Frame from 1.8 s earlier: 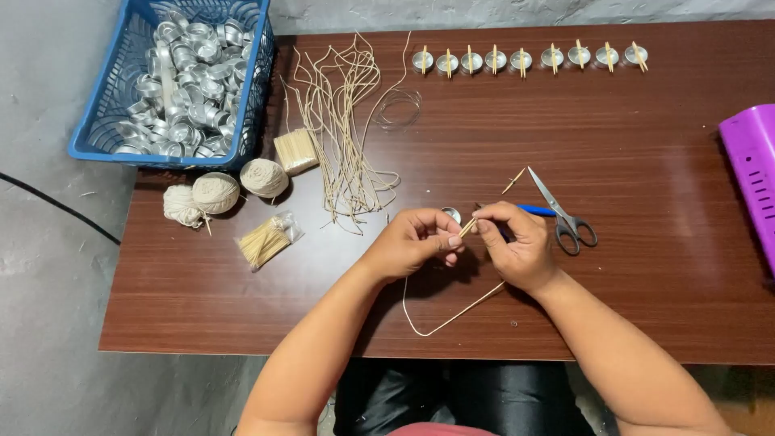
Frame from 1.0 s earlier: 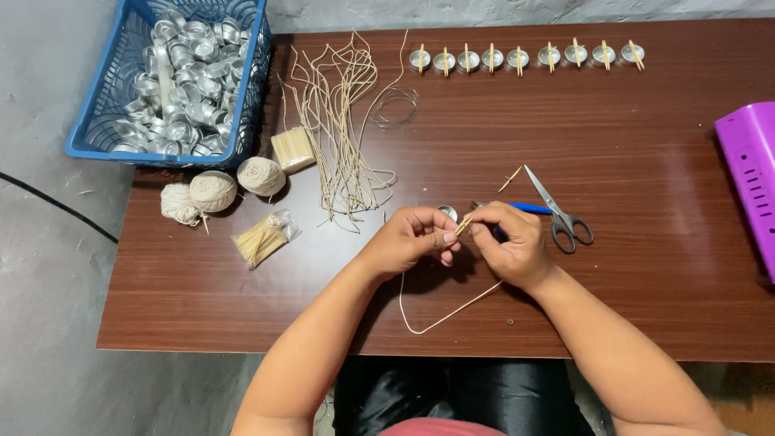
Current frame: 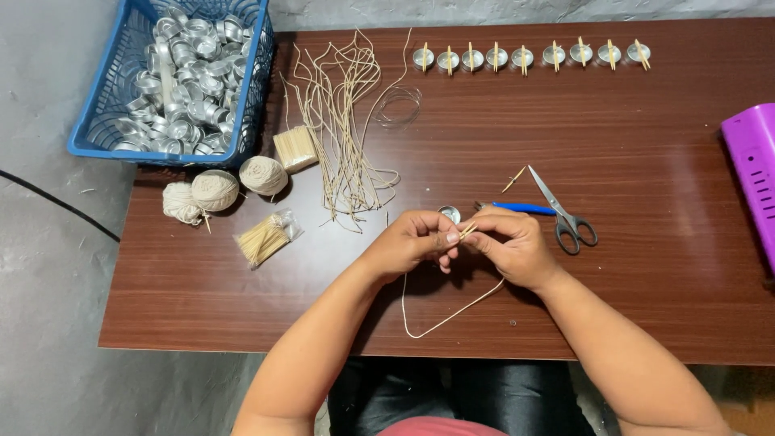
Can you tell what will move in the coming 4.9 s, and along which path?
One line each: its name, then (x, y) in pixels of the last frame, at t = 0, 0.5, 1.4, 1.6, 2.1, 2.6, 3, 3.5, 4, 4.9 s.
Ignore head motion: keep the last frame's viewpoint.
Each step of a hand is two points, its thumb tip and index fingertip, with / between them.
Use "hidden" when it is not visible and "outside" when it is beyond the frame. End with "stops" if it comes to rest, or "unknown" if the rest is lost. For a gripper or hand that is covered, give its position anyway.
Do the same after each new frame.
length of cream wick string: (420, 337) (423, 335) (424, 335) (424, 334) (421, 333) (421, 324) (420, 324) (416, 326) (411, 320) (409, 311)

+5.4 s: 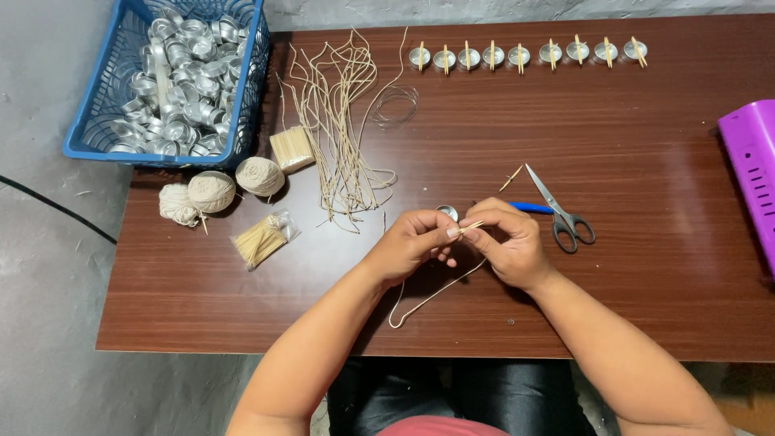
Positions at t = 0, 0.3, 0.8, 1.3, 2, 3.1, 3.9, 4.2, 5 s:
pair of wooden toothpicks: (469, 228) (469, 228) (465, 223) (460, 216) (461, 216) (464, 227) (457, 217) stops
length of cream wick string: (408, 312) (405, 312) (404, 315) (406, 318) (409, 317) (402, 311) (411, 298) stops
single toothpick with thin wire: (511, 178) (511, 178) (511, 178) (511, 178) (506, 182) (470, 222) (471, 237) (468, 233) (471, 240)
right hand: (462, 230)/(458, 225) (466, 228)/(461, 229) (461, 226)/(456, 228) (498, 189)/(489, 182) (515, 185)/(515, 177) (479, 222)/(478, 209) (469, 232)/(460, 218) (466, 232)/(461, 227) (473, 224)/(456, 221)

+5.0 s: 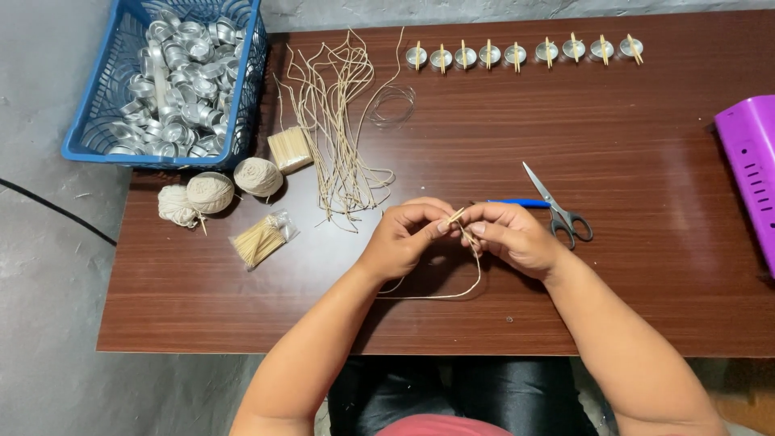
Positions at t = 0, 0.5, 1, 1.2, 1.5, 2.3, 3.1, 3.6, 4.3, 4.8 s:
right hand: (471, 222)/(454, 219) (462, 235)/(457, 236) (463, 232)/(463, 228) (463, 224)/(459, 222) (462, 234)/(456, 208) (468, 233)/(456, 237) (461, 230)/(458, 230) (466, 232)/(462, 209) (463, 233)/(460, 226) (458, 237)/(447, 219)

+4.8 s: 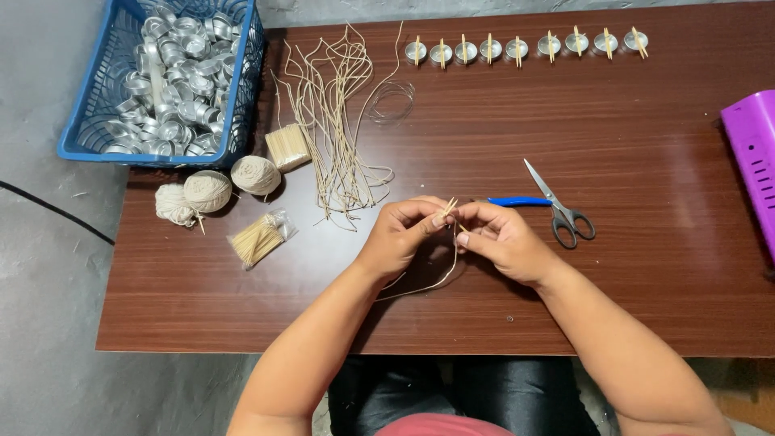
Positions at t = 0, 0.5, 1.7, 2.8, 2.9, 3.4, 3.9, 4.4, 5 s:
pair of wooden toothpicks: (448, 208) (450, 215) (451, 205) (448, 210) (449, 209) (445, 203) (452, 209) (450, 207) (438, 196)
length of cream wick string: (404, 293) (409, 302) (405, 284) (405, 281) (406, 279) (405, 286) (421, 263) (424, 257) (422, 253)
single toothpick with thin wire: (461, 228) (464, 249) hidden hidden hidden (463, 225) hidden hidden (454, 213)
left hand: (448, 216)/(451, 221) (450, 224)/(453, 234) (449, 213)/(452, 217) (449, 216)/(453, 218) (450, 216)/(455, 218) (448, 214)/(452, 218) (451, 217)/(454, 219) (452, 215)/(455, 217) (440, 204)/(444, 207)
right hand: (458, 236)/(447, 217) (461, 238)/(447, 234) (460, 226)/(462, 227) (453, 227)/(452, 219) (453, 230)/(454, 221) (460, 232)/(455, 231) (461, 229)/(461, 219) (464, 220)/(465, 203) (468, 221)/(457, 224)

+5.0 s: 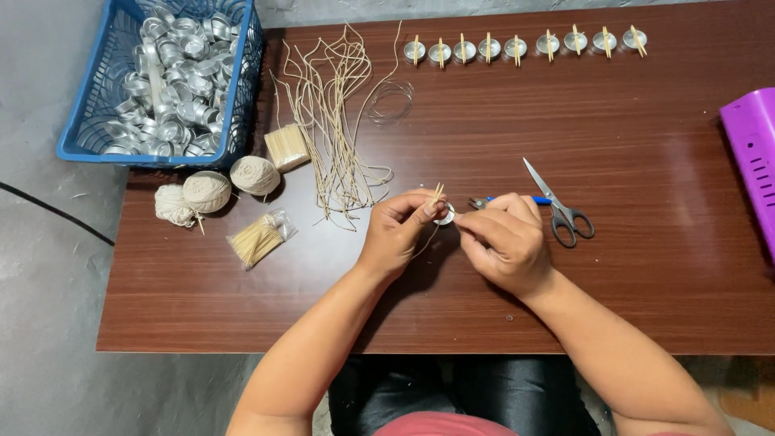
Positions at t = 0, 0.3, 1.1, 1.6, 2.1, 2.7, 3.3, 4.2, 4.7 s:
pair of wooden toothpicks: (436, 195) (429, 192) (436, 198) (429, 195) (426, 193) (433, 198) (424, 191) (435, 198) (410, 187)
left hand: (438, 203)/(443, 205) (432, 199)/(437, 201) (437, 206)/(440, 206) (432, 202)/(438, 204) (428, 200)/(433, 202) (433, 206)/(440, 209) (425, 200)/(432, 201) (437, 206)/(441, 208) (414, 197)/(420, 198)
right hand: (466, 220)/(455, 223) (462, 224)/(465, 217) (455, 221)/(458, 212) (453, 225)/(444, 221) (453, 227)/(442, 216) (453, 221)/(451, 221) (454, 227)/(453, 228) (483, 212)/(482, 214) (463, 223)/(464, 223)

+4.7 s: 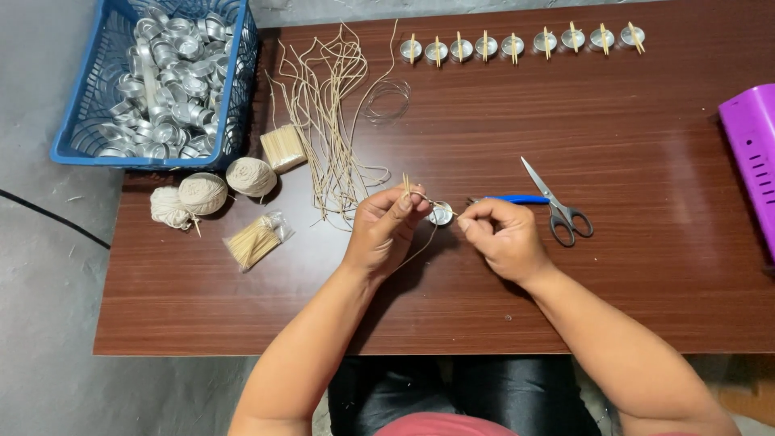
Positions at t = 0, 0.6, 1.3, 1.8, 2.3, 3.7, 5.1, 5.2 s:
pair of wooden toothpicks: (407, 188) (409, 184) (415, 183) (425, 194) (442, 205) (456, 212) (465, 222) (465, 220)
length of cream wick string: (406, 260) (409, 251) (404, 260) (400, 276) (402, 279) (405, 302) stops
single toothpick with thin wire: (443, 207) (438, 203) (437, 205) (452, 227) (451, 227) hidden hidden hidden
left hand: (411, 197)/(417, 198) (413, 193)/(421, 195) (418, 193)/(424, 195) (426, 204)/(433, 208) (440, 216)/(446, 219) (447, 221)/(450, 225) (451, 227)/(457, 221) (451, 227)/(454, 221)
right hand: (461, 223)/(461, 223) (450, 245)/(451, 248) (465, 244)/(466, 245) (475, 220)/(463, 206) (455, 240)/(451, 240) (481, 214)/(471, 239) (460, 223)/(456, 218) (465, 219)/(459, 213)

